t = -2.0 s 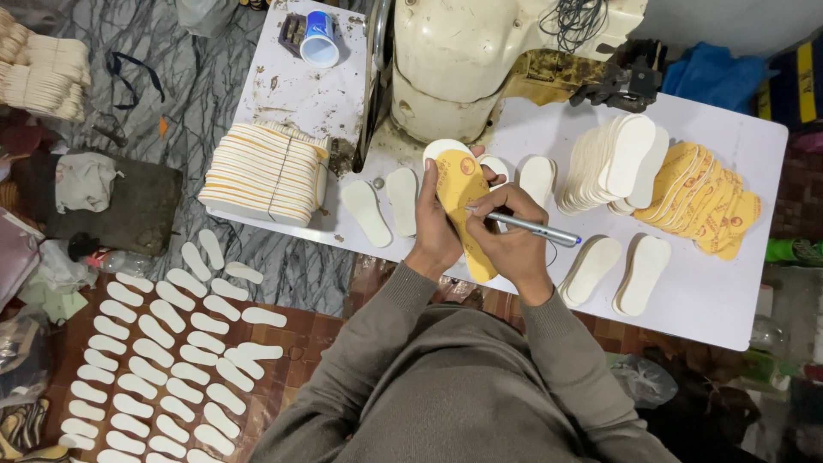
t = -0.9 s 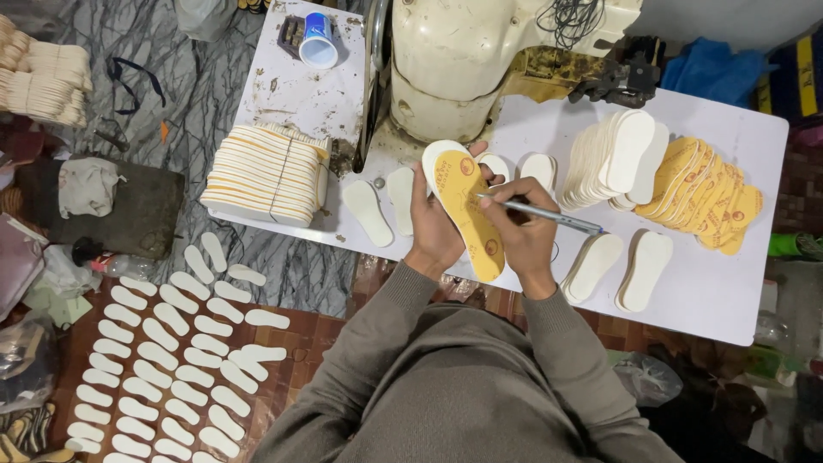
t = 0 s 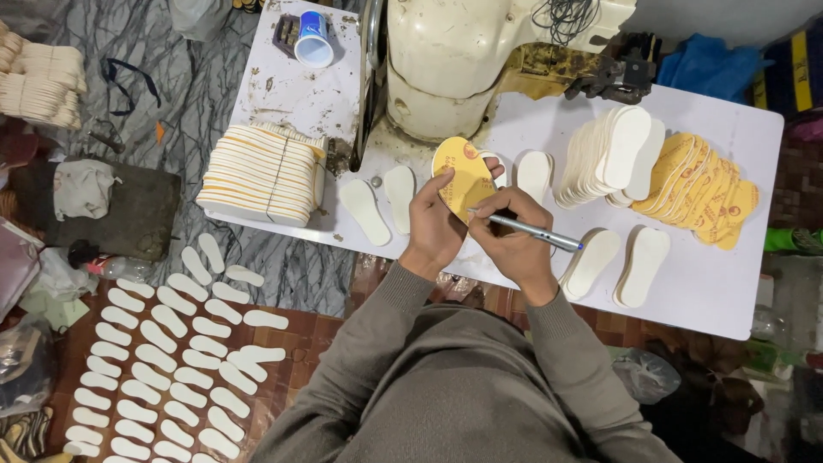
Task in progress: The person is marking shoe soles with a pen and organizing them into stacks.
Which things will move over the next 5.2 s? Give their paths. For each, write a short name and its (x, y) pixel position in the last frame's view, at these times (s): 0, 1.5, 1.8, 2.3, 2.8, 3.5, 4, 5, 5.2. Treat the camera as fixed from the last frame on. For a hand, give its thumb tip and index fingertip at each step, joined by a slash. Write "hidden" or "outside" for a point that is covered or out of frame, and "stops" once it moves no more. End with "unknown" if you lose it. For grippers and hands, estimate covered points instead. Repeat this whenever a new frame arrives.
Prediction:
silver pen with blue end: (529, 230) (530, 258) (590, 277) (710, 305) (705, 298) (557, 229) (537, 232) (554, 247) (539, 214)
bunch of yellow-and-white soles: (465, 190) (484, 207) (524, 234) (717, 273) (708, 279) (688, 295) stops
bunch of yellow-and-white soles: (492, 167) (492, 167) (492, 167) (499, 179) (488, 180) (505, 189) (497, 182) (469, 217) (478, 217)
left hand: (452, 171)/(483, 155) (448, 173)/(485, 174) (499, 179)/(536, 187) (521, 198)/(505, 181) (503, 213)/(485, 183) (509, 188)/(511, 169) (494, 182)/(487, 172) (411, 160)/(487, 149) (431, 156)/(497, 149)
right hand: (472, 211)/(483, 218) (494, 251)/(501, 228) (561, 252)/(571, 239) (695, 290)/(710, 287) (697, 284)/(707, 282) (518, 216)/(530, 202) (496, 226)/(518, 208) (557, 214)/(508, 186) (545, 180)/(481, 208)

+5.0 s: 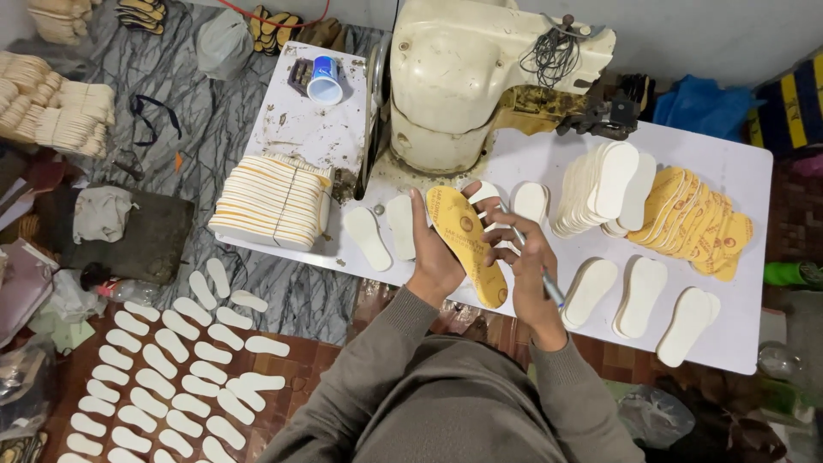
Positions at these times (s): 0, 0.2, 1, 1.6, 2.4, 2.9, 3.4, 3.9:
silver pen with blue end: (540, 273) (526, 241) (525, 272) (532, 248) (532, 267) (536, 272) (518, 272) (522, 268)
left hand: (409, 190)/(480, 182) (427, 187)/(489, 182) (423, 187)/(483, 180) (425, 188)/(486, 182) (418, 190)/(482, 182) (460, 203)/(462, 201) (449, 214)/(456, 204) (440, 212)/(448, 198)
right hand: (540, 242)/(498, 215) (531, 210)/(473, 236) (464, 245)/(478, 253) (476, 227)/(489, 230) (480, 233)/(491, 242) (477, 246)/(490, 253) (460, 248)/(476, 257) (470, 242)/(482, 251)

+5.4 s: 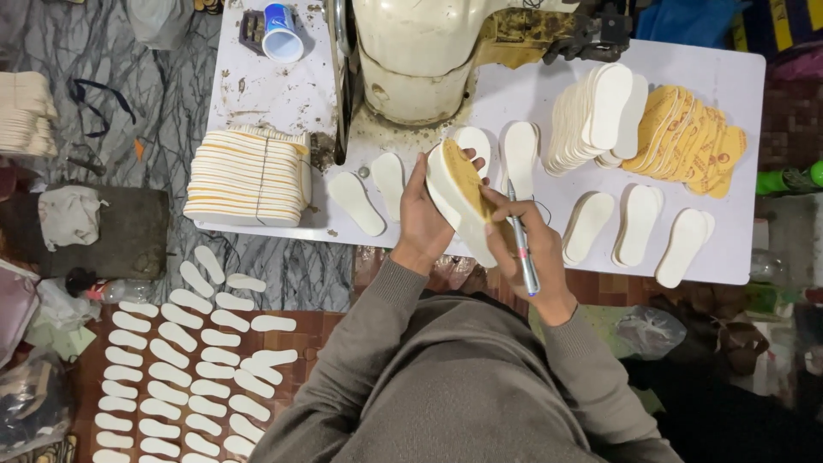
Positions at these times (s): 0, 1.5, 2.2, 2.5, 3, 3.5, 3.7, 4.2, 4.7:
silver pen with blue end: (522, 250) (701, 252) (585, 188) (546, 199) (503, 201) (490, 183) (481, 187) (469, 199) (475, 196)
bunch of yellow-and-white soles: (460, 199) (702, 232) (687, 244) stops
bunch of yellow-and-white soles: (473, 147) (493, 156) (545, 161) (502, 170) (453, 191) (434, 194) (425, 193) (408, 193) (404, 194)
left hand: (425, 160)/(455, 147) (497, 188)/(476, 159) (536, 182)/(530, 157) (465, 157)/(471, 149) (390, 152)/(449, 141) (388, 143)/(438, 125) (382, 143)/(430, 124) (369, 142)/(419, 125) (362, 143)/(416, 124)
right hand: (487, 227)/(494, 220) (699, 243)/(708, 236) (543, 186)/(551, 159) (506, 197)/(516, 186) (463, 188)/(473, 179) (480, 152)/(436, 182) (418, 184)/(426, 175) (414, 195)/(418, 193) (419, 188)/(426, 190)

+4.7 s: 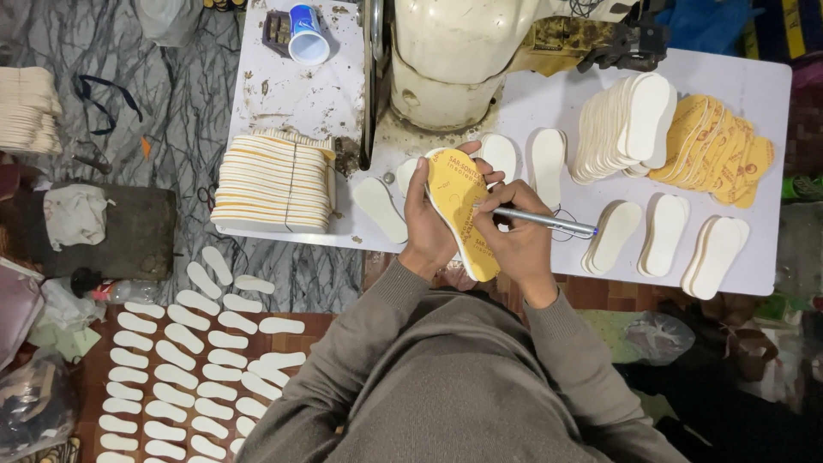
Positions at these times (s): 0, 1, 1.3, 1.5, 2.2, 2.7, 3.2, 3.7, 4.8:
silver pen with blue end: (540, 219) (521, 238) (536, 222) (540, 231) (490, 259) (466, 268) (462, 211) (489, 194) (500, 236)
bunch of yellow-and-white soles: (462, 213) (456, 213) (462, 218) (466, 219) (449, 227) (444, 221) (464, 166) (451, 153) (451, 153)
bunch of yellow-and-white soles: (498, 157) (498, 157) (498, 157) (498, 157) (498, 157) (498, 157) (498, 157) (498, 159) (460, 207)
left hand: (421, 161)/(475, 143) (452, 169)/(450, 156) (452, 170)/(452, 156) (454, 171)/(454, 156) (398, 187)/(425, 178) (403, 193)/(427, 189) (403, 198)/(414, 197) (401, 193)/(414, 192) (453, 177)/(437, 163)
right hand: (479, 208)/(488, 211) (461, 227)/(468, 228) (475, 203)/(484, 204) (482, 213)/(489, 216) (467, 245)/(467, 240) (430, 263)/(434, 239) (450, 203)/(455, 188) (482, 181)/(492, 173) (457, 220)/(472, 213)

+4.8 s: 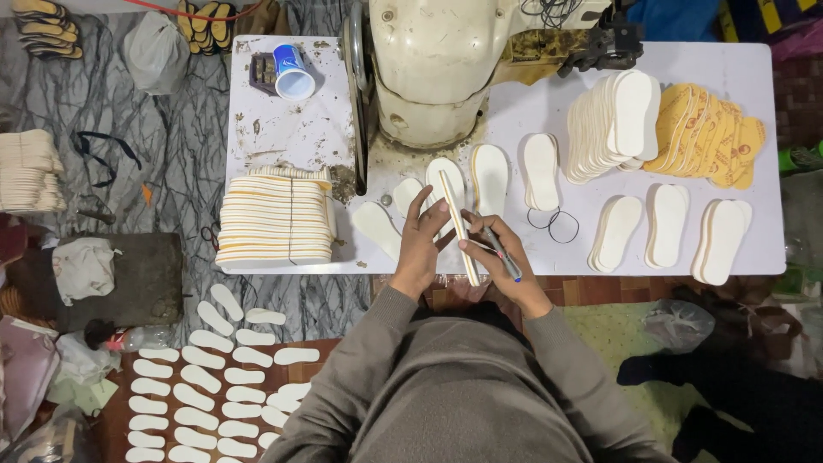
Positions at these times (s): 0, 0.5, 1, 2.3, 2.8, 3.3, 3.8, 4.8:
silver pen with blue end: (500, 251) (527, 253) (521, 240) (516, 244) (519, 246) (515, 251) (515, 248) (479, 265)
bunch of yellow-and-white soles: (458, 228) (458, 220) (456, 246) (445, 239) (448, 238) (448, 240) (448, 243) (431, 239)
left hand: (448, 199)/(430, 185) (411, 210)/(414, 189) (423, 197)/(462, 189) (407, 192)/(455, 173) (441, 200)/(439, 186) (439, 203)/(448, 188) (436, 203)/(459, 193) (384, 201)/(420, 195)
right hand: (457, 240)/(470, 231) (500, 230)/(497, 226) (524, 211)/(465, 231) (454, 236)/(469, 238) (458, 234)/(472, 236) (457, 246)/(469, 247) (457, 243)/(467, 241) (454, 247)/(455, 235)

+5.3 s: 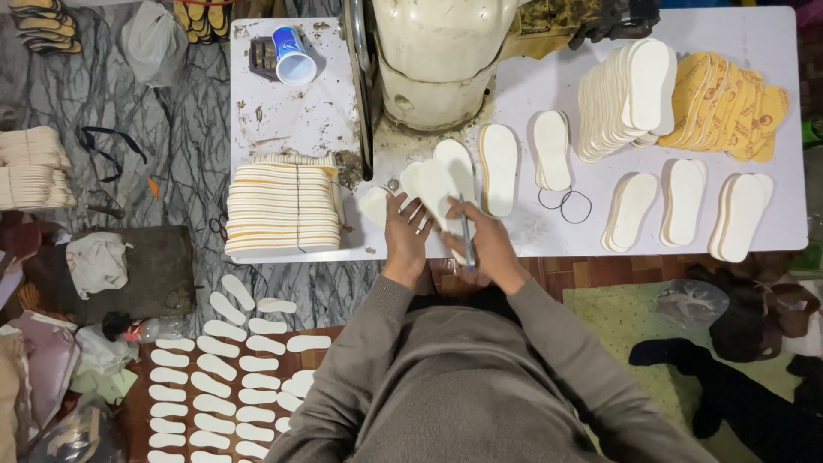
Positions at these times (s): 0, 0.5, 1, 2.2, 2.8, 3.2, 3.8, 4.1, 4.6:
silver pen with blue end: (467, 238) (486, 190) (518, 187) (619, 239) (753, 192) (725, 205) (702, 217) (703, 200) (716, 193)
bunch of yellow-and-white soles: (437, 206) (457, 178) stops
bunch of yellow-and-white soles: (499, 168) (497, 150) (501, 160) (642, 155) (714, 190) (691, 203) (672, 196) (663, 200) (629, 199)
left hand: (387, 194)/(407, 194) (395, 200)/(409, 200) (408, 190)/(420, 189) (526, 141)/(564, 146) (627, 132)/(669, 134) (613, 152)/(654, 143) (593, 154)/(635, 144) (589, 155)/(630, 144) (551, 151)/(597, 138)
right hand: (442, 237)/(446, 218) (474, 176)/(483, 167) (506, 181)/(517, 169) (571, 222)/(588, 200) (776, 156)/(678, 182) (657, 192)/(663, 186) (627, 214)/(645, 213) (634, 190)/(650, 192) (646, 182)/(659, 186)

